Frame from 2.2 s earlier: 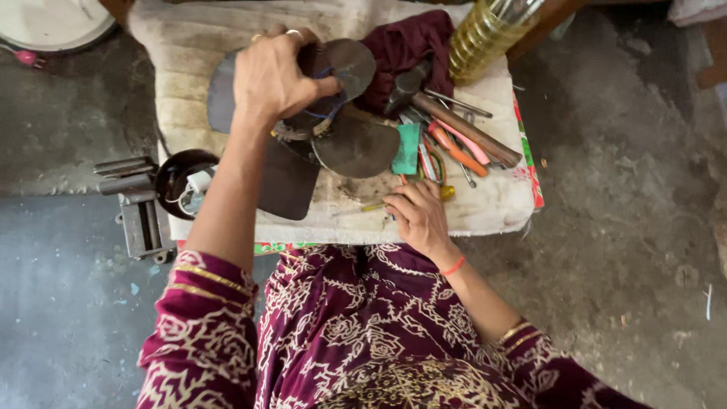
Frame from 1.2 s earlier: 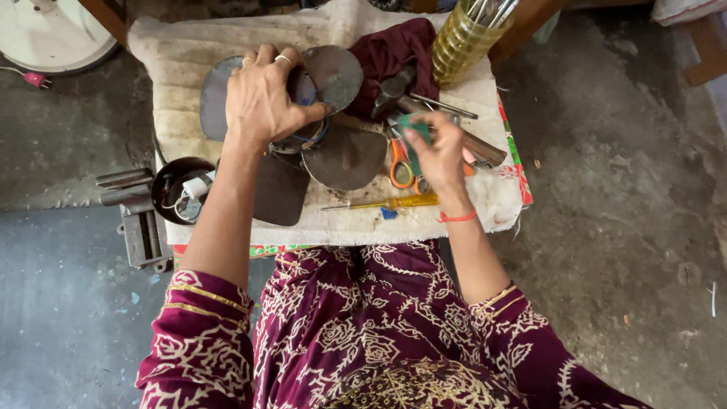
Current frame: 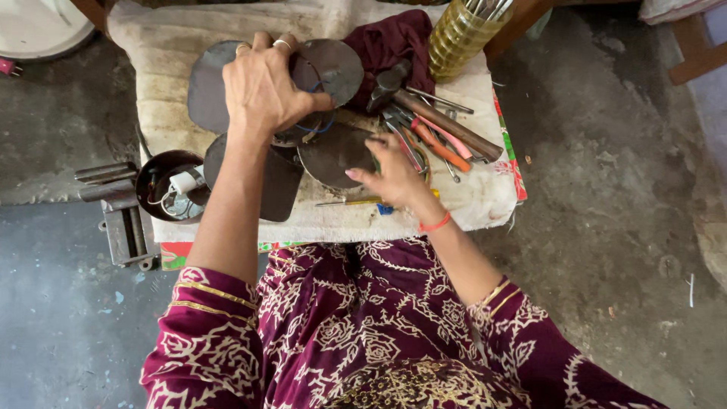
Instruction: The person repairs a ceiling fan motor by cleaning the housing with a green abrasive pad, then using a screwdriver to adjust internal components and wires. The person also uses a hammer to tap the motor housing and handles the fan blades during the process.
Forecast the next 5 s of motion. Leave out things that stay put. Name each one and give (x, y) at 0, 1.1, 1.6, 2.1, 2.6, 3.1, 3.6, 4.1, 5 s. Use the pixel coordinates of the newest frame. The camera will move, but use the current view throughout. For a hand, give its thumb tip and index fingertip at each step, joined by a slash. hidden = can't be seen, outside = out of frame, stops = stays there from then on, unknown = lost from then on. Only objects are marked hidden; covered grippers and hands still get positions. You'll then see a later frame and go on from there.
green abrasive pad: hidden (362, 153) (363, 154) (353, 145) hidden hidden hidden hidden (402, 127)
yellow screwdriver: (366, 201) (366, 201) (366, 201) (366, 201) (366, 201) (366, 201) (366, 201) (366, 201) (383, 144)
small blue scrap: (385, 209) (385, 209) (385, 209) (385, 209) (385, 209) (385, 209) (385, 209) (385, 209) (378, 179)
left hand: (325, 104)/(294, 52) (321, 100)/(291, 50) (323, 101)/(290, 52) (323, 102)/(290, 49) (323, 99)/(292, 52) (322, 96)/(291, 49) (324, 95)/(291, 47) (326, 82)/(295, 46) (323, 82)/(290, 44)
right hand: (353, 174)/(372, 140) (391, 167)/(370, 154) (395, 170)/(376, 158) (377, 153)/(364, 147) (363, 135)/(344, 132) (365, 129)/(341, 124) (360, 117)/(343, 110) (387, 177)/(391, 140) (414, 162)/(412, 146)

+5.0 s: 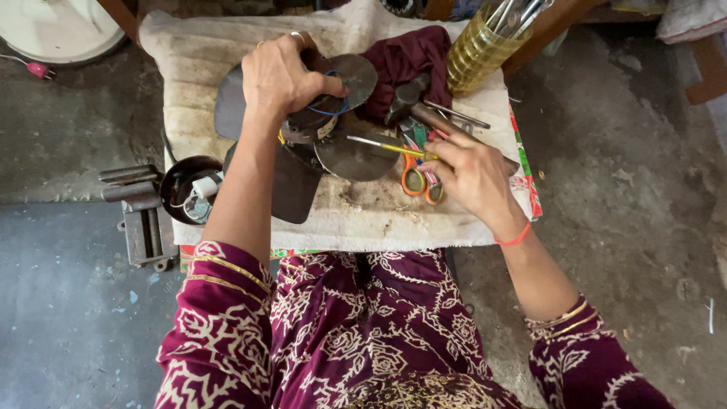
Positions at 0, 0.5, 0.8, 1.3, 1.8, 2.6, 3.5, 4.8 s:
fan motor with dark blades: (307, 108) (305, 108) (307, 107) (302, 108) (313, 120) (310, 122) (312, 111) (316, 118)
yellow screwdriver: (400, 150) (373, 155) (372, 147) (354, 158) (357, 163) (353, 154) (354, 158) (356, 162)
small blue scrap: (394, 186) (391, 165) (386, 155) (367, 173) (364, 173) (359, 167) (357, 168) (361, 175)
left hand: (342, 91)/(312, 54) (341, 90)/(308, 58) (343, 89)/(309, 54) (345, 89)/(308, 61) (333, 180)/(361, 83) (352, 118)/(338, 56) (352, 130)/(346, 64) (352, 125)/(335, 68)
right hand: (428, 169)/(426, 154) (396, 167)/(395, 158) (389, 158)/(391, 148) (376, 171)/(376, 163) (370, 172)/(366, 159) (363, 164)/(364, 153) (365, 172)/(363, 158) (370, 178)/(360, 157)

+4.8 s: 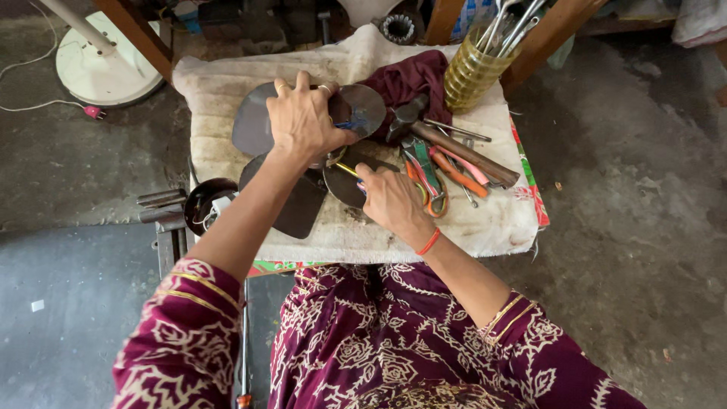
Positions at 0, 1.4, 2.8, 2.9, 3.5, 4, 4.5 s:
fan motor with dark blades: (318, 136) (303, 138) (307, 132) (308, 132) (307, 131) (309, 139) (295, 135)
yellow screwdriver: (353, 173) (401, 152) stops
small blue scrap: (362, 185) (295, 168) (292, 159) (292, 158) (288, 157) (291, 183) (318, 251)
left hand: (351, 140)/(333, 90) (340, 155)/(247, 130) (342, 158)/(256, 128) (344, 157)/(253, 125) (345, 158)/(252, 126) (317, 175)/(278, 141) (314, 167)/(307, 148)
right hand: (371, 188)/(361, 169) (299, 165)/(270, 103) (292, 150)/(299, 93) (295, 150)/(315, 97) (287, 148)/(309, 98) (330, 113)/(312, 93) (308, 148)/(286, 126)

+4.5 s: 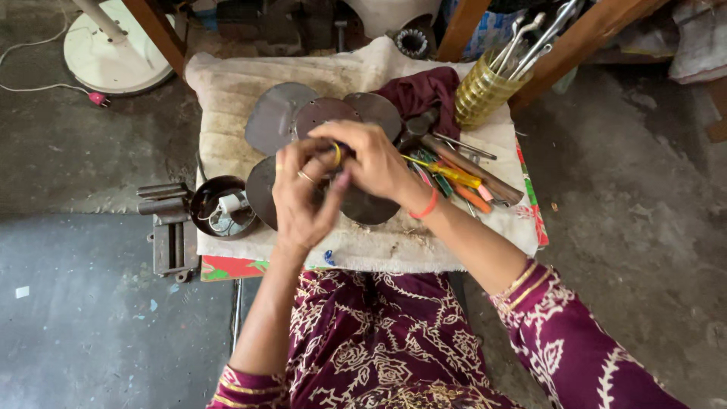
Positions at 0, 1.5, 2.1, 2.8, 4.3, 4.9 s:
left hand: (342, 175)/(338, 156) (357, 140)/(263, 107) (356, 151)/(306, 120) (361, 156)/(273, 113) (363, 166)/(276, 123) (362, 166)/(282, 125)
right hand: (336, 155)/(317, 133) (279, 146)/(299, 85) (300, 143)/(296, 105) (306, 139)/(326, 110) (334, 176)/(306, 108) (329, 172)/(327, 115)

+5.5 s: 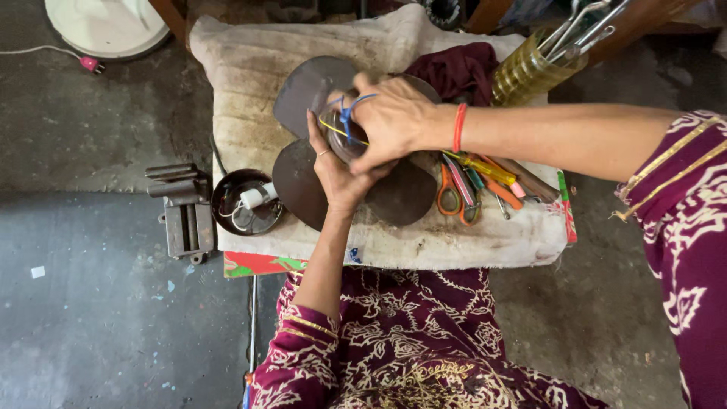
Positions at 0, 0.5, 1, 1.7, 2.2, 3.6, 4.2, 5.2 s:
fan motor with dark blades: (354, 132) (360, 134) (361, 133) (372, 133) (368, 133) (358, 124) (365, 117) (349, 117)
left hand: (393, 162)/(303, 111) (395, 161)/(308, 114) (394, 161)/(315, 114) (384, 177)/(358, 52) (395, 156)/(372, 77) (402, 132)/(359, 79) (406, 116)/(352, 94) (375, 122)/(325, 102)
right hand: (364, 173)/(336, 104) (381, 171)/(330, 122) (386, 172)/(331, 116) (458, 183)/(475, 156) (445, 189)/(451, 178) (448, 186)/(452, 179) (453, 186)/(457, 180) (309, 143)/(339, 53)

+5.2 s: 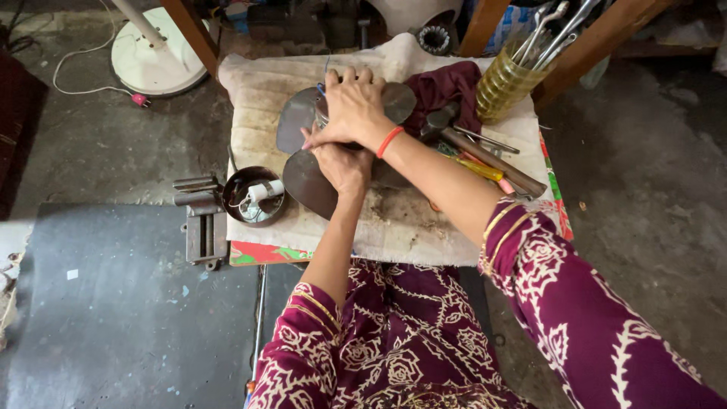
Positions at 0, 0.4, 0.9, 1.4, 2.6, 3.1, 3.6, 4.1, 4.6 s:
fan motor with dark blades: (346, 127) (344, 128) (348, 127) (353, 135) (348, 126) (350, 126) (351, 130) (365, 128) (365, 128)
yellow screwdriver: (476, 168) (476, 168) (476, 168) (476, 168) (476, 168) (476, 168) (476, 168) (466, 158) (462, 160)
left hand: (371, 133)/(326, 116) (381, 141)/(326, 121) (375, 148)/(315, 125) (379, 157)/(323, 124) (374, 156)/(307, 101) (374, 163)/(308, 106) (372, 171)/(309, 109) (390, 195)/(379, 179) (420, 184)/(407, 167)
right hand: (310, 148)/(337, 73) (328, 148)/(319, 88) (313, 133)/(342, 85) (333, 132)/(339, 62) (331, 143)/(352, 75) (330, 148)/(352, 68) (468, 154)/(472, 149) (465, 177)/(471, 164) (459, 178)/(468, 167)

